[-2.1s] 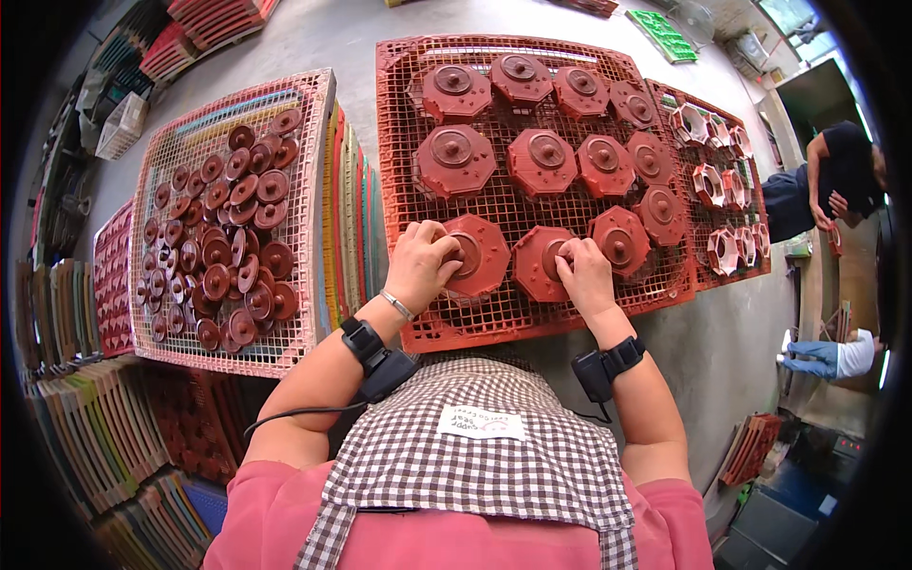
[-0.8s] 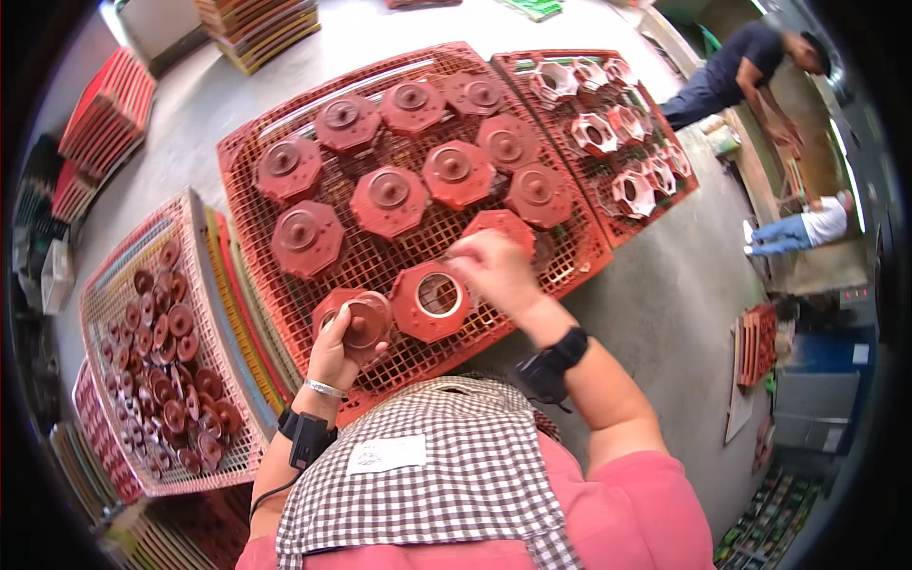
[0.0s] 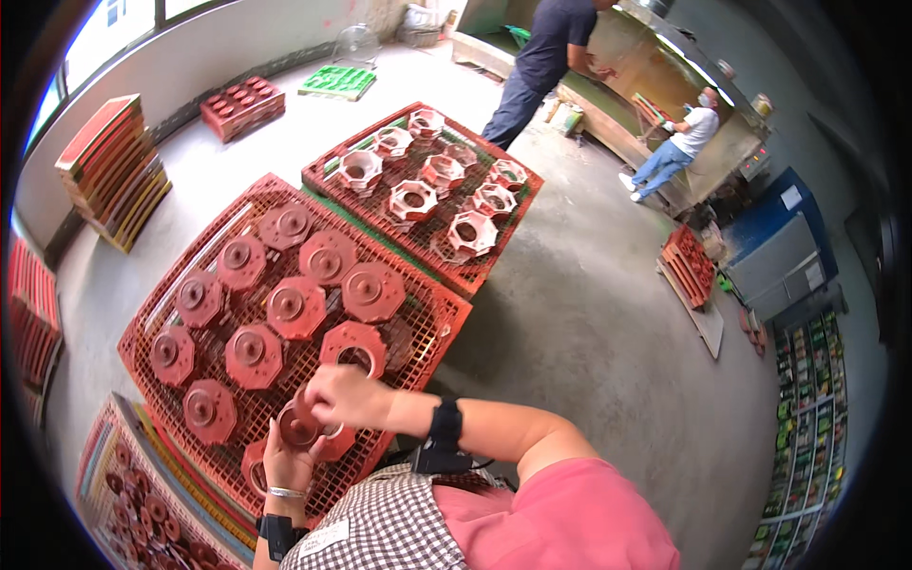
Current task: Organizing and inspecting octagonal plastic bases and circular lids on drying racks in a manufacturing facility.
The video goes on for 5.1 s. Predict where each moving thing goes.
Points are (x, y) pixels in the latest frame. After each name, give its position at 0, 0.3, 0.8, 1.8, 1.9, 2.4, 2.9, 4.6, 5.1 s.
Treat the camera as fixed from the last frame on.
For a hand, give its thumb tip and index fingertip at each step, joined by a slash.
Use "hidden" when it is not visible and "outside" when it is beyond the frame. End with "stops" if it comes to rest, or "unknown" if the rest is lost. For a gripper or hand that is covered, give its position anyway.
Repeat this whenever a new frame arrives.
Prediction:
round dark red lid: (301, 423) (297, 439) (289, 441) (288, 437) (289, 434) (279, 441) hidden hidden hidden
round dark red lid: (369, 288) (369, 288) (362, 289) (323, 321) (323, 319) (324, 320) (279, 420) hidden hidden
round dark red lid: (288, 304) (288, 304) (288, 304) (288, 304) (288, 304) (288, 304) (288, 304) (278, 435) (265, 462)
left hand: (268, 421)/(290, 411) (268, 420)/(292, 410) (257, 427)/(283, 414) (260, 420)/(284, 409) (260, 420)/(283, 408) (250, 430)/(272, 415) (246, 422)/(273, 405) (258, 437)/(274, 417) (249, 467)/(264, 449)
right hand: (320, 407)/(317, 399) (299, 422)/(295, 413) (358, 292)/(361, 281) (322, 337)/(324, 319) (325, 333)/(326, 313) (324, 329)/(321, 306) (280, 404)/(273, 396) (280, 308)/(279, 300) (321, 257)/(322, 255)

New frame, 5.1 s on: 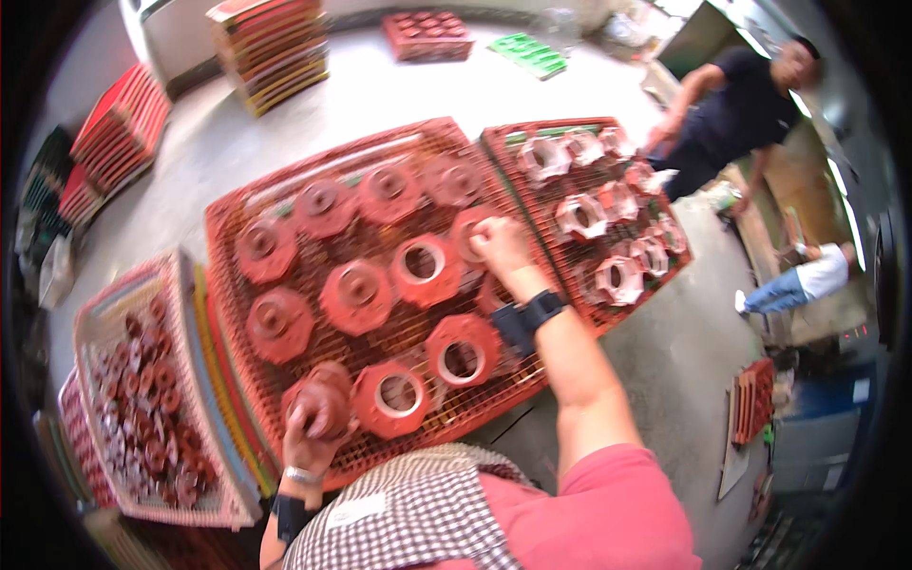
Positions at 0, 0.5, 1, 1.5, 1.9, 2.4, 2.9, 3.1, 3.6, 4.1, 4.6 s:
round dark red lid: (316, 410) (315, 419) (307, 427) (175, 457) (119, 502) (117, 509) hidden hidden hidden hidden hidden
round dark red lid: (476, 235) (461, 296) (463, 346) (309, 340) (101, 372) (110, 350) hidden hidden hidden hidden hidden
left hand: (296, 407)/(319, 392) (285, 413)/(308, 396) (287, 419)/(308, 399) (174, 456)/(185, 424) (137, 505)/(140, 490) (138, 521)/(141, 500) (104, 360)/(104, 355) (106, 360)/(108, 358) (116, 365)/(118, 362) (119, 359)/(122, 356) (120, 359)/(123, 356)
right hand: (476, 235)/(477, 232) (460, 298)/(461, 288) (470, 341)/(471, 329) (346, 325)/(329, 317) (116, 354)/(116, 344) (120, 336)/(121, 328) (241, 447)/(240, 440) (283, 476)/(285, 467) (291, 488)/(293, 482) (298, 488)/(299, 480) (304, 487)/(306, 480)

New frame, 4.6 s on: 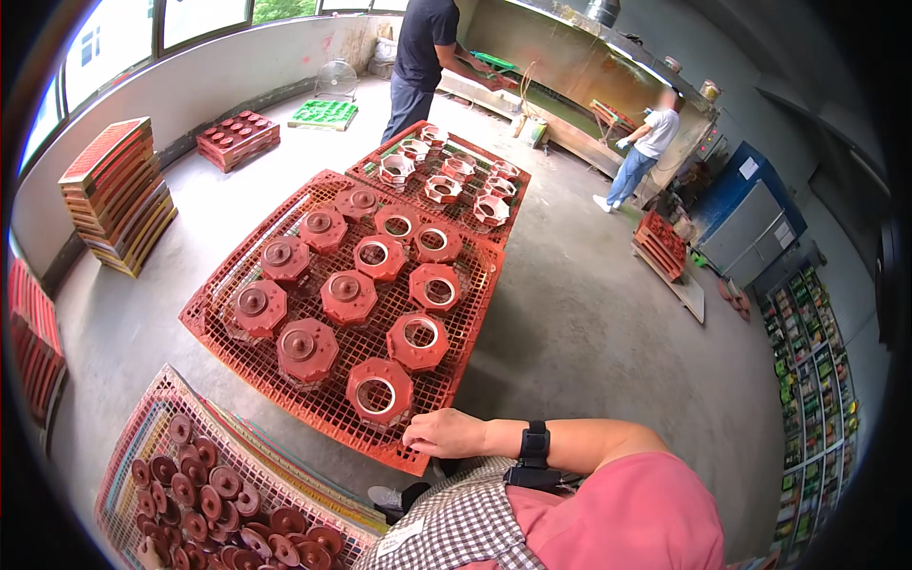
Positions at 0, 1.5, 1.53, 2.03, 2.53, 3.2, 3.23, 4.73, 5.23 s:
round dark red lid: (345, 289) (345, 289) (345, 289) (345, 289) (345, 289) (338, 296) (338, 293) (326, 395) hidden
round dark red lid: (319, 222) (319, 222) (319, 222) (319, 222) (319, 222) (319, 222) (319, 222) (315, 227) (350, 308)
left hand: (169, 513)/(170, 511) (198, 561)/(197, 556) (206, 557)/(208, 551) (356, 474)/(355, 478) (312, 380)/(299, 379) (293, 352)/(286, 352) (291, 352)/(285, 352) (302, 402)/(310, 388) (314, 326)/(333, 314)
right hand: (416, 447)/(412, 442) (474, 389)/(470, 388) (480, 385)/(475, 384) (491, 350)/(487, 349) (404, 302)/(398, 300) (341, 294)/(339, 287) (341, 292)/(339, 285) (305, 228)/(307, 227) (351, 322)/(348, 313)

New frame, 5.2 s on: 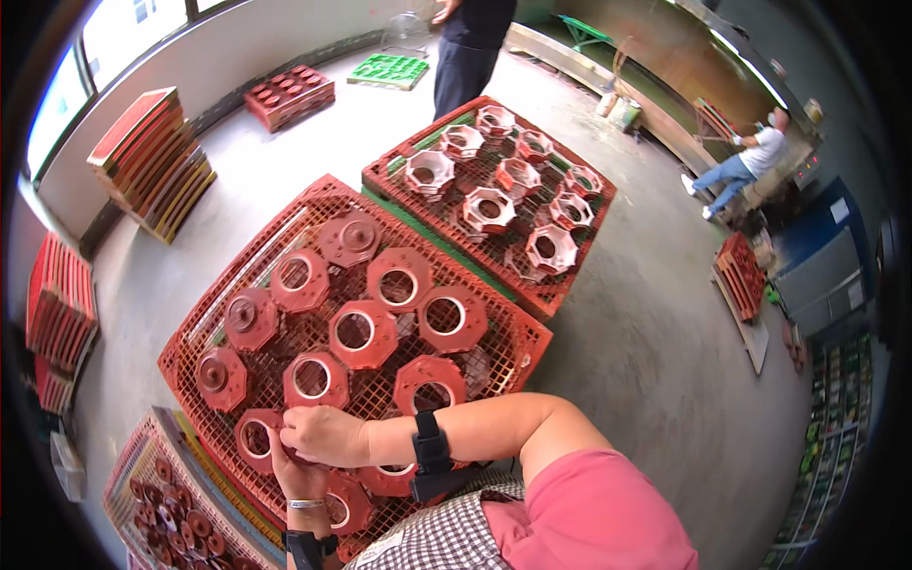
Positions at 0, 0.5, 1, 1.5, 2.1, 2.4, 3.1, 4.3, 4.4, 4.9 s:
round dark red lid: (295, 439) (307, 452) (306, 461) (302, 473) (295, 507) (291, 517) hidden hidden hidden hidden
round dark red lid: (356, 235) (356, 235) (356, 235) (356, 235) (361, 237) (361, 238) (296, 448) (291, 478) (294, 485) (287, 495)
left hand: (266, 431)/(291, 416) (281, 422)/(296, 416) (274, 427)/(288, 420) (270, 446)/(283, 438) (259, 496)/(273, 483) (254, 505)/(265, 492) (271, 458)/(293, 437) (262, 473)/(272, 455) (267, 479)/(276, 461) (263, 492)/(270, 474)
right hand: (299, 450)/(296, 438) (533, 253)/(533, 244) (462, 370)/(452, 362) (451, 376)/(442, 369) (362, 243)/(362, 232) (356, 236)/(358, 230) (307, 476)/(300, 469) (241, 324)/(238, 307) (250, 320)/(245, 293) (247, 321)/(243, 290)

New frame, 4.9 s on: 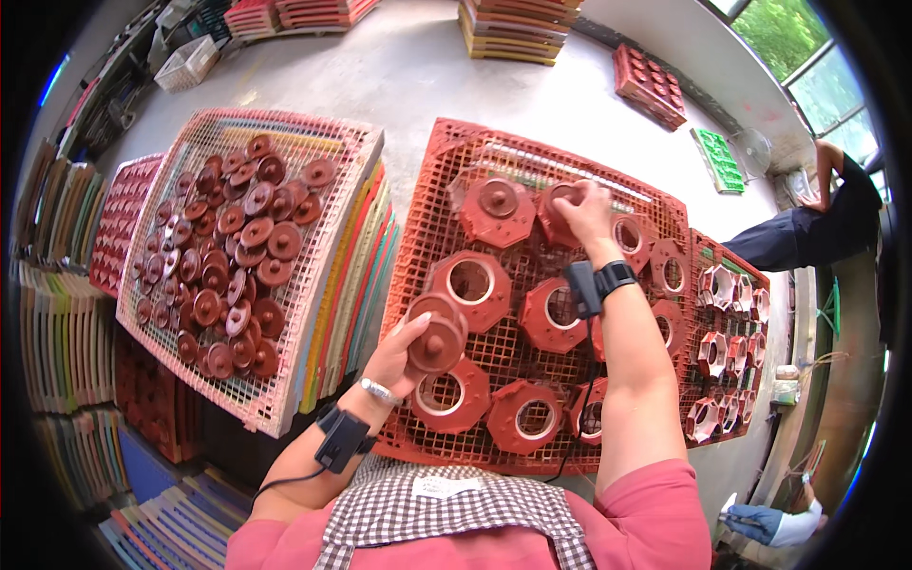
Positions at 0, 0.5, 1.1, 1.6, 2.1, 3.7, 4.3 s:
round dark red lid: (566, 201) (439, 318) (372, 339) (296, 376) (148, 351) hidden hidden
round dark red lid: (497, 198) (497, 198) (499, 200) (425, 253) (255, 255) hidden hidden
left hand: (420, 317)/(434, 309) (402, 294)/(452, 298) (360, 329)/(387, 321) (284, 366)/(309, 349) (140, 349)/(157, 332) (201, 165)/(204, 163) (158, 176)/(159, 171)
right hand: (552, 203)/(573, 184) (432, 327)/(436, 288) (501, 193)/(504, 185) (429, 247)/(431, 238) (260, 249)/(260, 238) (314, 370)/(311, 362) (384, 385)/(387, 381)

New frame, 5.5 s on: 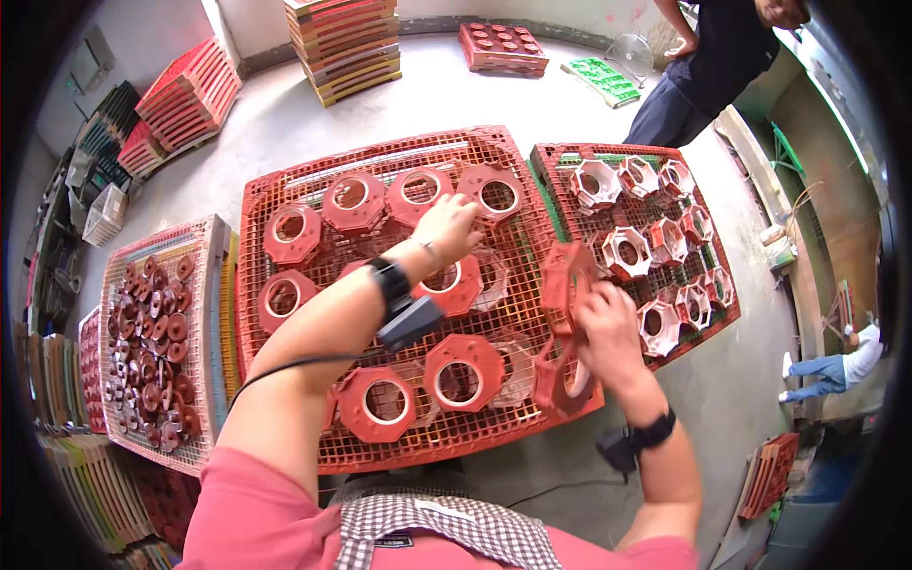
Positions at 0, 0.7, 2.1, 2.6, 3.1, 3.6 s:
red octagonal base: (566, 376) (546, 425) hidden hidden hidden hidden
red octagonal base: (567, 285) (541, 357) hidden hidden hidden hidden
red octagonal base: (490, 195) (265, 352) hidden hidden hidden hidden
left hand: (476, 238)/(475, 220) (219, 355)/(248, 332) unknown
right hand: (577, 335)/(579, 319) (515, 429)/(522, 406) unknown

